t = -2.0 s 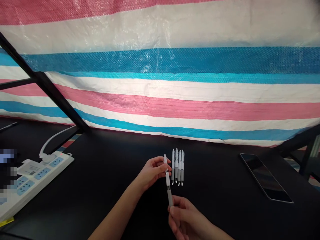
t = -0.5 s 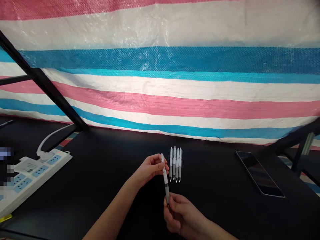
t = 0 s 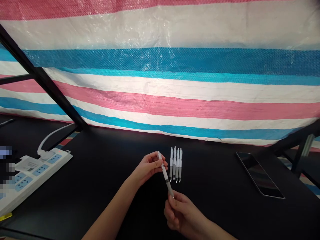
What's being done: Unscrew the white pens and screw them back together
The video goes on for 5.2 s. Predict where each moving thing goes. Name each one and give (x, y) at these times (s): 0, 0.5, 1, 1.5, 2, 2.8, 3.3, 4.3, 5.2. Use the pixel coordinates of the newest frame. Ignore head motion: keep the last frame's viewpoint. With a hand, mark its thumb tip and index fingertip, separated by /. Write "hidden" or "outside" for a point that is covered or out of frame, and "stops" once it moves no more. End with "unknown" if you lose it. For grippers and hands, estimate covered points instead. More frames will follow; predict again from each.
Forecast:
white pen with gray grip: (166, 175) (166, 177) (167, 178) (166, 177) (167, 177) (165, 177) (164, 177) (164, 176) (168, 163)
left hand: (164, 161)/(164, 160) (165, 161)/(165, 160) (166, 163)/(167, 162) (166, 162)/(166, 161) (167, 164)/(167, 163) (167, 159)/(165, 153) (166, 157)/(164, 152) (165, 156)/(162, 153) (167, 154)/(165, 148)
right hand: (169, 195)/(171, 202) (171, 188)/(163, 198) (170, 197)/(168, 201) (172, 190)/(163, 194) (170, 191)/(166, 201) (174, 186)/(159, 194) (174, 187)/(159, 194) (172, 190)/(160, 194) (173, 185)/(167, 187)

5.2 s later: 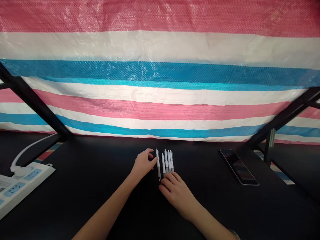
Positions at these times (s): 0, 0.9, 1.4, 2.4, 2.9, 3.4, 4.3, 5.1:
white pen with gray grip: (164, 167) (156, 176) (157, 179) (157, 181) (156, 180) (156, 181) (156, 182) (152, 176)
left hand: (158, 157)/(156, 151) (154, 163)/(160, 160) (158, 167)/(161, 166) (158, 170)/(158, 172) (157, 164)/(157, 161) (156, 165)/(157, 162) (156, 164)/(156, 162) (145, 155)/(145, 153)
right hand: (164, 186)/(159, 189) (162, 190)/(152, 201) (158, 198)/(159, 210) (156, 201)/(158, 212) (162, 190)/(156, 199) (161, 194)/(157, 197) (162, 193)/(155, 203) (159, 204)/(164, 206)

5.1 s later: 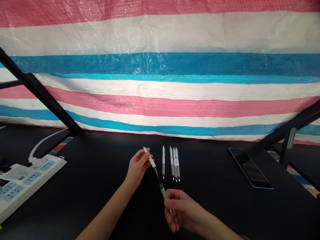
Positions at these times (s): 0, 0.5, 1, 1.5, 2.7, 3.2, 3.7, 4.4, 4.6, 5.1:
white pen with gray grip: (157, 173) (163, 178) (163, 180) (163, 178) (163, 177) (164, 183) (162, 182) (161, 181) (161, 174) (162, 162)
left hand: (149, 152)/(149, 149) (162, 163)/(162, 162) (162, 163)/(163, 162) (162, 163)/(163, 162) (161, 164)/(161, 163) (164, 165)/(163, 158) (163, 165)/(163, 156) (162, 163)/(163, 156) (162, 159)/(161, 150) (163, 151)/(162, 142)
right hand: (164, 202)/(168, 203) (165, 191)/(168, 199) (166, 189)/(162, 200) (166, 189)/(163, 193) (168, 191)/(166, 197) (169, 184)/(157, 195) (169, 185)/(157, 195) (169, 188)/(158, 194) (168, 192)/(158, 194) (167, 195)/(158, 196)

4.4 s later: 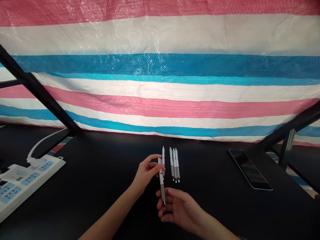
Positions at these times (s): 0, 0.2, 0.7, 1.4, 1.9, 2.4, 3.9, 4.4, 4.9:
white pen with gray grip: (162, 183) (161, 176) (162, 163) stops
white pen with gray grip: (172, 164) (172, 164) (172, 164) (170, 166) (171, 172) (170, 174) (161, 178) stops
left hand: (162, 165)/(163, 157) (162, 160)/(161, 151) (163, 152)/(162, 143) (157, 163)/(157, 153) (156, 163)/(156, 156) (157, 160)/(158, 157) (158, 163)/(155, 163) (160, 164)/(156, 164) (157, 162)/(155, 161)
right hand: (169, 189)/(158, 196) (168, 193)/(158, 195) (167, 196)/(158, 198) (172, 183)/(169, 186) (170, 188)/(167, 193) (179, 193)/(175, 192) (166, 193)/(161, 207) (163, 197)/(164, 204) (166, 189)/(161, 199)

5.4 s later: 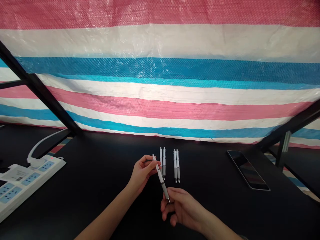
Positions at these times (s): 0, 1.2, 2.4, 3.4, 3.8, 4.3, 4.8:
left hand: (157, 161)/(155, 160) (145, 152)/(143, 152) (156, 160)/(155, 161) (156, 161)/(155, 162) (157, 163)/(155, 163) (157, 163)/(157, 163) (160, 164)/(159, 152)
right hand: (168, 188)/(164, 197) (165, 204)/(170, 202) (168, 187)/(162, 200) (167, 188)/(162, 199) (168, 186)/(163, 200) (167, 191)/(163, 201) (169, 186)/(160, 196)

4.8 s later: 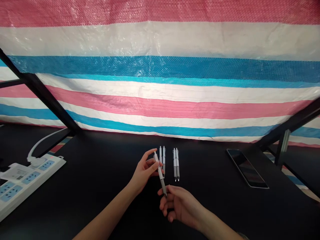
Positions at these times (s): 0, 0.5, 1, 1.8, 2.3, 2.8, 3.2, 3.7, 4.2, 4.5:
white pen with gray grip: (161, 174) (159, 177) (160, 178) (157, 162) stops
white pen with gray grip: (175, 164) (175, 164) (175, 164) (175, 164) (175, 164) (175, 167) (176, 171) (158, 174) (159, 180) (160, 181)
left hand: (160, 163)/(158, 151) (159, 163)/(157, 153) (159, 162)/(157, 154) (154, 155)/(151, 145) (153, 158)/(154, 153) (151, 156)/(151, 154) (149, 156)/(150, 153) (155, 158)/(154, 154) (158, 164)/(160, 161) (159, 163)/(160, 164)
right hand: (168, 184)/(159, 194) (168, 186)/(159, 196) (168, 186)/(159, 195) (166, 193)/(158, 201) (179, 186)/(166, 177) (173, 183)/(170, 186) (183, 181)/(179, 180) (168, 196)/(167, 191) (163, 197)/(156, 212) (164, 198)/(167, 213)

